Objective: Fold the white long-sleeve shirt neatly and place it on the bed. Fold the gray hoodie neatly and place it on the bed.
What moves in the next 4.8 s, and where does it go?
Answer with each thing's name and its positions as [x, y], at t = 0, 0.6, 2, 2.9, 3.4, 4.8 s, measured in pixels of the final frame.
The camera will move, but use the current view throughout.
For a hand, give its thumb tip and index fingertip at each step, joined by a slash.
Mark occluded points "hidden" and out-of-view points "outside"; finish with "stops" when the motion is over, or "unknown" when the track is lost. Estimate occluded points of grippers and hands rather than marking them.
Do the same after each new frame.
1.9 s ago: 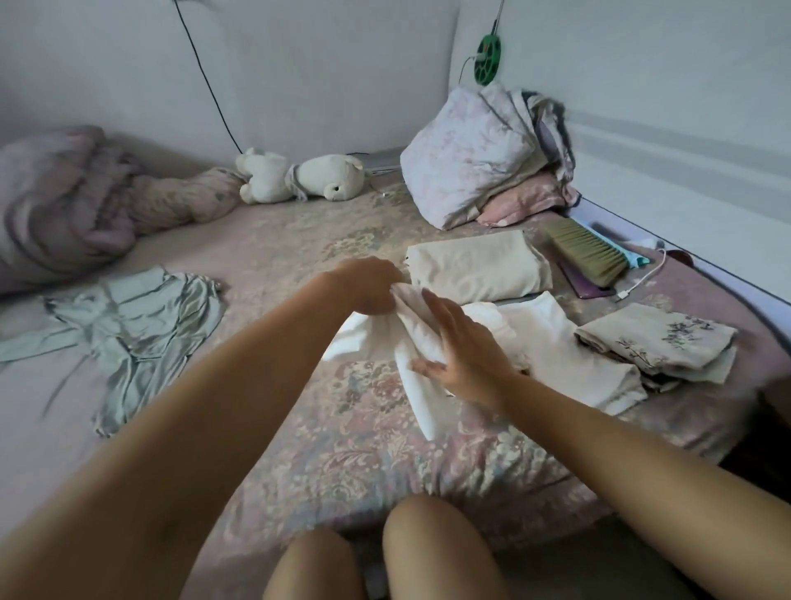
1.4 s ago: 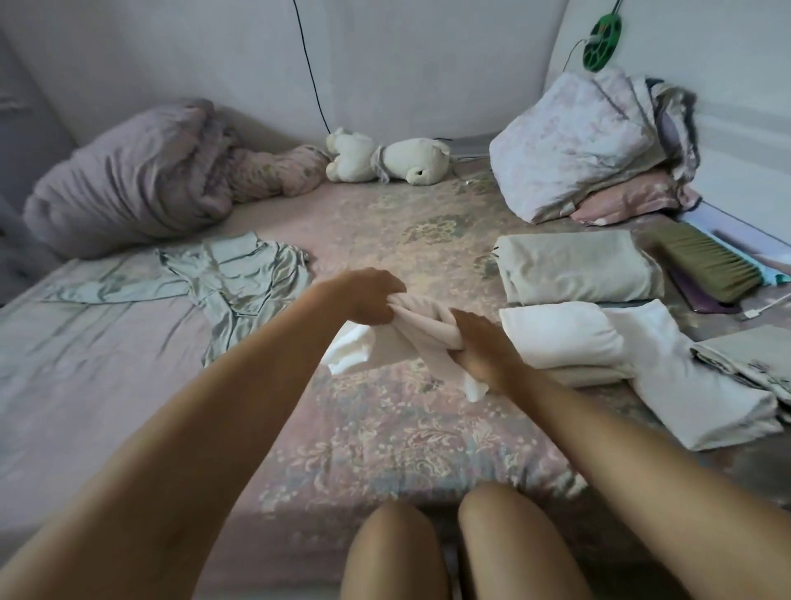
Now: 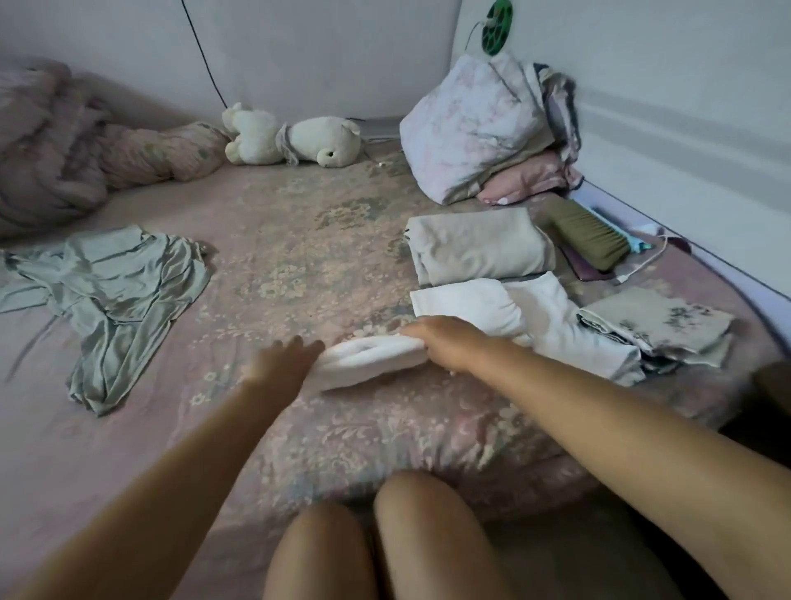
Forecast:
white long-sleeve shirt: [368, 359] [484, 226] hidden [469, 295] stops
gray zip-up hoodie: [117, 294] [117, 294] [117, 294] [113, 334] [168, 365] [171, 361]
left hand: [307, 353]/[326, 332] [407, 287]/[442, 245] [112, 417]/[88, 415] [152, 456]/[152, 420] [189, 463]/[190, 461] [308, 436]/[308, 439]
right hand: [432, 339]/[410, 339] [571, 254]/[528, 227] [203, 402]/[212, 368] [242, 443]/[239, 443] [301, 399]/[304, 397] [317, 389]/[318, 384]

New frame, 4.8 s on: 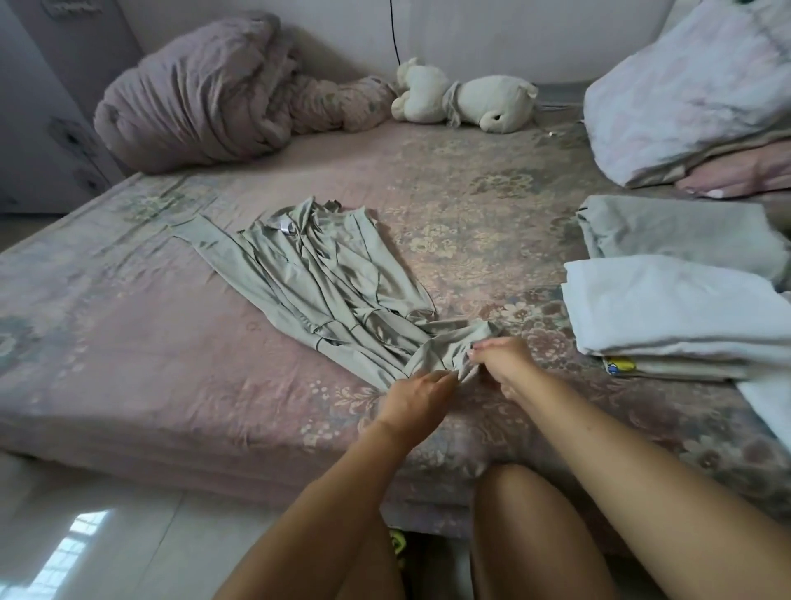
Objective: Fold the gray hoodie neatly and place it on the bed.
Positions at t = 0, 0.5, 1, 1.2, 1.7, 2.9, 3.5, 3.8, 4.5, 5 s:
gray zip-up hoodie: [331, 291] [324, 266] [376, 109] outside outside outside outside outside [295, 51] [350, 216]
left hand: [453, 395]/[450, 398] [461, 285]/[462, 262] [444, 21]/[436, 13] outside outside unknown
right hand: [466, 352]/[467, 349] [489, 277]/[488, 269] [458, 28]/[455, 5] outside outside unknown

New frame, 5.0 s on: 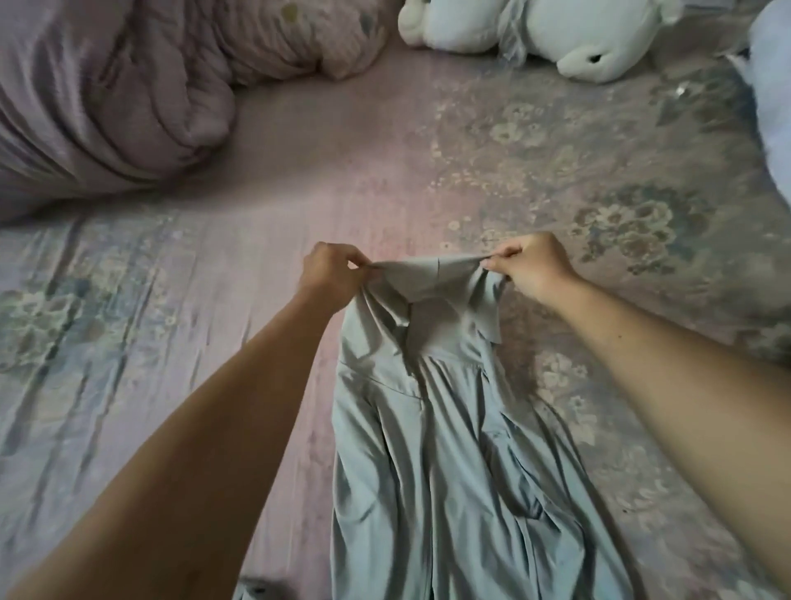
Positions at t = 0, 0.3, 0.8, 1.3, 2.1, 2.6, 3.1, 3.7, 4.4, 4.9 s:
gray zip-up hoodie: [445, 452] [434, 417] [441, 451] [444, 465] [427, 499] [419, 519] [423, 544] [423, 546] outside outside
left hand: [376, 267]/[370, 268] [377, 256]/[382, 254] [429, 485]/[415, 443] outside/[410, 572] outside outside outside outside outside outside
right hand: [478, 264]/[483, 261] [466, 253]/[471, 246] [501, 444]/[506, 409] [580, 556]/[604, 546] outside outside outside outside outside outside

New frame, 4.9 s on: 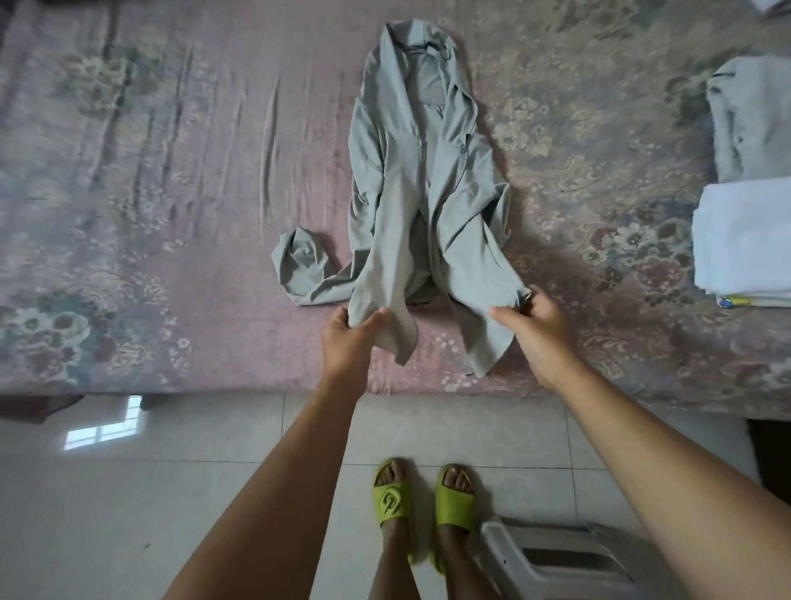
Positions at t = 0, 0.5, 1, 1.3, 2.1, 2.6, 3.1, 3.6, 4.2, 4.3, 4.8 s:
gray zip-up hoodie: [423, 204] [432, 220] [428, 230] [429, 238] [432, 316] [432, 338] [429, 346] [427, 360] [427, 357] [427, 356] [427, 364]
left hand: [385, 312]/[375, 305] [393, 324]/[384, 327] [362, 345]/[357, 355] [383, 384]/[373, 388] [437, 390]/[441, 401] [439, 386]/[450, 390] [452, 401]/[453, 404] [453, 405]/[451, 408] [434, 391]/[442, 401] [436, 393]/[438, 396] [440, 400]/[439, 403]
right hand: [488, 308]/[494, 295] [519, 315]/[518, 309] [556, 334]/[556, 332] [543, 353]/[544, 354] [477, 396]/[470, 402] [469, 397]/[460, 404] [468, 391]/[452, 401] [440, 427]/[440, 405] [451, 414]/[457, 421] [451, 412]/[455, 418] [452, 420]/[458, 413]

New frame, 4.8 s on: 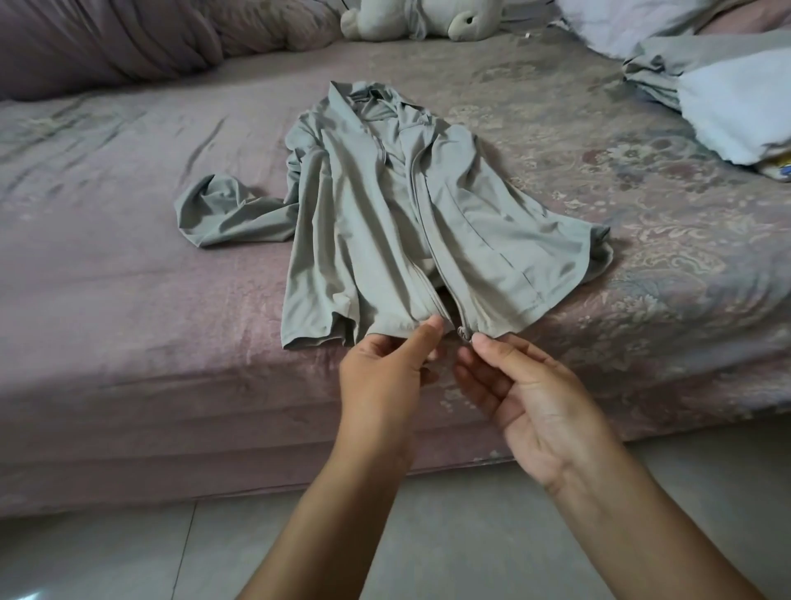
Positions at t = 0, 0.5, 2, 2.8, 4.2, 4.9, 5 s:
left hand: [441, 320]/[441, 327] [448, 328]/[450, 332] [426, 329]/[435, 332] [453, 338]/[459, 353] [465, 278]/[428, 258] [440, 231]/[414, 240] [441, 233]/[418, 244]
right hand: [472, 342]/[481, 335] [461, 337]/[478, 336] [466, 331]/[478, 349] [454, 314]/[448, 321] [414, 214]/[418, 223] [395, 178]/[400, 183] [391, 167]/[397, 173]

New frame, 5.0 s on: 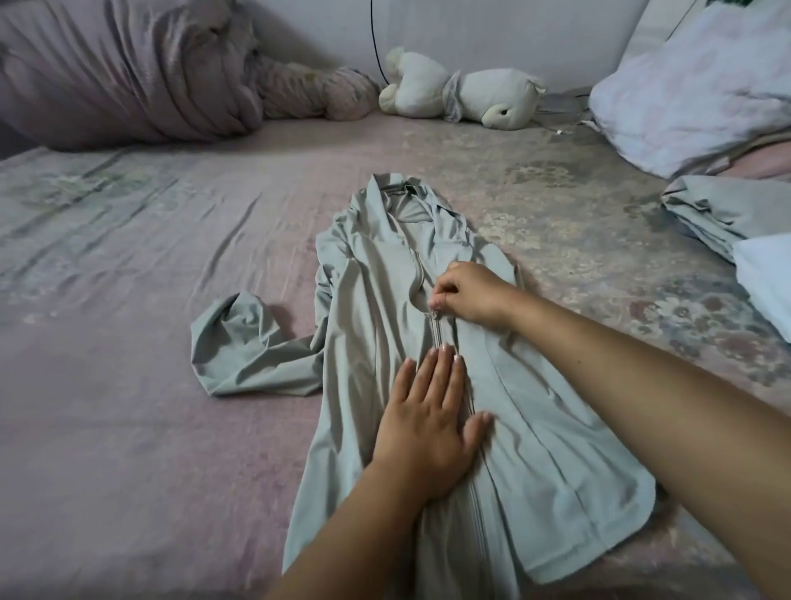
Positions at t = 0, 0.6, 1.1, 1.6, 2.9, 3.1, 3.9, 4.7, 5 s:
gray zip-up hoodie: [426, 359] [426, 335] [422, 334] [424, 327] [429, 333] [435, 328] [461, 338] [445, 355] [459, 361]
left hand: [482, 404]/[448, 390] [480, 326]/[445, 308] [461, 351]/[439, 331] [464, 353]/[445, 326] [523, 346]/[502, 313] [519, 347]/[488, 305] [513, 402]/[483, 369] [299, 549]/[296, 502] [278, 531]/[279, 524]
right hand: [428, 302]/[433, 306] [433, 290]/[433, 293] [427, 277]/[437, 272] [431, 223]/[436, 224] [592, 246]/[596, 249] [553, 292]/[567, 296] [643, 492]/[592, 443] [689, 466]/[665, 427] [732, 446]/[733, 435]

